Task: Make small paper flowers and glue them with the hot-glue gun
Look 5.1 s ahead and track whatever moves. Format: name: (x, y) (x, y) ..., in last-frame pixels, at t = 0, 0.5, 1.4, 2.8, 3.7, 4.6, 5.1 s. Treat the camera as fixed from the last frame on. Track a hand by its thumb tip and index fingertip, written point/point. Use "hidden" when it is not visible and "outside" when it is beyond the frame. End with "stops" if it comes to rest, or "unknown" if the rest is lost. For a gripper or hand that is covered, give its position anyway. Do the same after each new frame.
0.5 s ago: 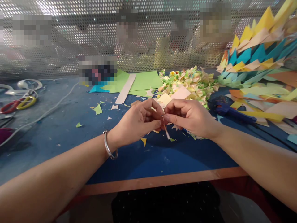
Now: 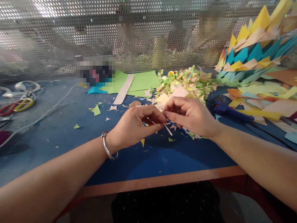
thin pale paper strip: (166, 127) (165, 122) (162, 116) (162, 117) (163, 119) (162, 116) (161, 116)
left hand: (164, 126)/(165, 124) (162, 122)/(160, 123) (165, 120)/(159, 117) (163, 120)/(159, 120) (165, 123)/(160, 122) (163, 119)/(158, 115) (164, 122)/(158, 117)

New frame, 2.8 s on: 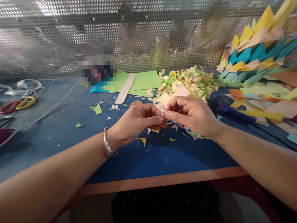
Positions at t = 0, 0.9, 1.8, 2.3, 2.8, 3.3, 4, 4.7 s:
left hand: (165, 119)/(161, 119) (167, 122)/(161, 121) (165, 119)/(160, 114) (165, 122)/(160, 116) (165, 123)/(160, 117) (164, 118)/(158, 113) (165, 120)/(159, 113) (166, 121)/(160, 115)

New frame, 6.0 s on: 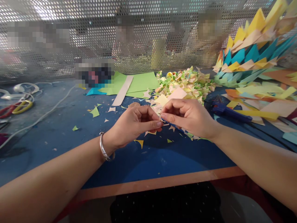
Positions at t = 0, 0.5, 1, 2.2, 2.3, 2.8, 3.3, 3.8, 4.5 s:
left hand: (163, 124)/(158, 124) (163, 125)/(158, 122) (162, 124)/(155, 119) (163, 123)/(157, 118) (163, 123)/(157, 118) (162, 124)/(157, 118) (160, 125)/(157, 121) (157, 125)/(157, 123) (157, 126)/(156, 123)

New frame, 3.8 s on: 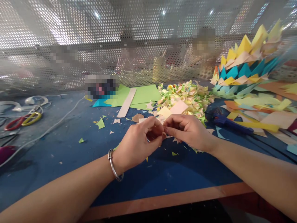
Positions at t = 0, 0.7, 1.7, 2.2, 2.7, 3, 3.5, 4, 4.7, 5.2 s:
thin pale paper strip: (165, 134) (164, 133) (164, 130) stops
left hand: (162, 138)/(163, 136) (162, 139)/(162, 136) (164, 135)/(160, 131) (164, 134)/(160, 130) (163, 131)/(159, 128) (165, 131)/(159, 126) (167, 133)/(160, 128) (167, 135)/(161, 127) (166, 134)/(160, 133) (166, 135)/(160, 134)
right hand: (162, 130)/(165, 133) (162, 130)/(164, 133) (163, 127)/(167, 131) (164, 126)/(167, 130) (164, 125)/(167, 128) (164, 124)/(167, 128) (162, 128)/(165, 131) stops

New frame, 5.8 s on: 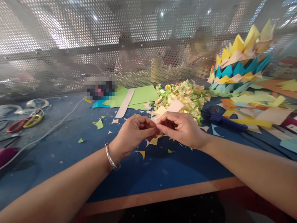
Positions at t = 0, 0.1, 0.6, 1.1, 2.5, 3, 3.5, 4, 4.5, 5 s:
thin blue stick tool: hidden hidden (166, 129) (162, 128) (166, 123) (164, 122) (163, 122) (164, 122) (162, 122) (166, 122)
left hand: (160, 131)/(157, 131) (161, 131)/(156, 131) (155, 123)/(150, 123) (157, 125)/(153, 126) (155, 123)/(150, 123) stops
right hand: (158, 127)/(160, 131) (158, 127)/(160, 131) (161, 125)/(164, 126) (163, 131)/(165, 132) (173, 128)/(173, 128) (169, 131)/(171, 133) (169, 133)/(171, 135) (170, 134)/(171, 136) (168, 127)/(171, 129) (167, 125)/(169, 125)

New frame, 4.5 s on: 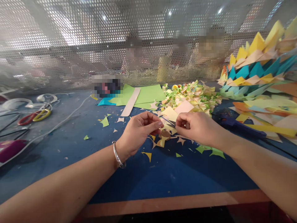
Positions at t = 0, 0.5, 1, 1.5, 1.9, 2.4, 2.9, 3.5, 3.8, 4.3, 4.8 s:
thin pale paper strip: (161, 124) (162, 122) (161, 123) (162, 123) (164, 125) (164, 127) (165, 127) (164, 127) (164, 132) stops
thin blue stick tool: (171, 123) (175, 123) (174, 123) (173, 119) (168, 123) (168, 124) (168, 125) (169, 128) (170, 129) (169, 132) (170, 129)
left hand: (166, 123)/(159, 124) (165, 122)/(159, 122) (166, 123)/(159, 122) (165, 121)/(160, 123) (166, 123)/(162, 124) (166, 127)/(164, 126) (167, 128)/(164, 128) (167, 123)/(162, 133) (168, 130)/(163, 135) (168, 131)/(164, 139) (167, 131)/(165, 137)
right hand: (177, 128)/(180, 130) (176, 126)/(178, 126) (174, 125)/(172, 121) (175, 123)/(172, 119) (173, 128)/(169, 125) (175, 127)/(172, 126) (176, 127)/(173, 128) (175, 131)/(173, 132) stops

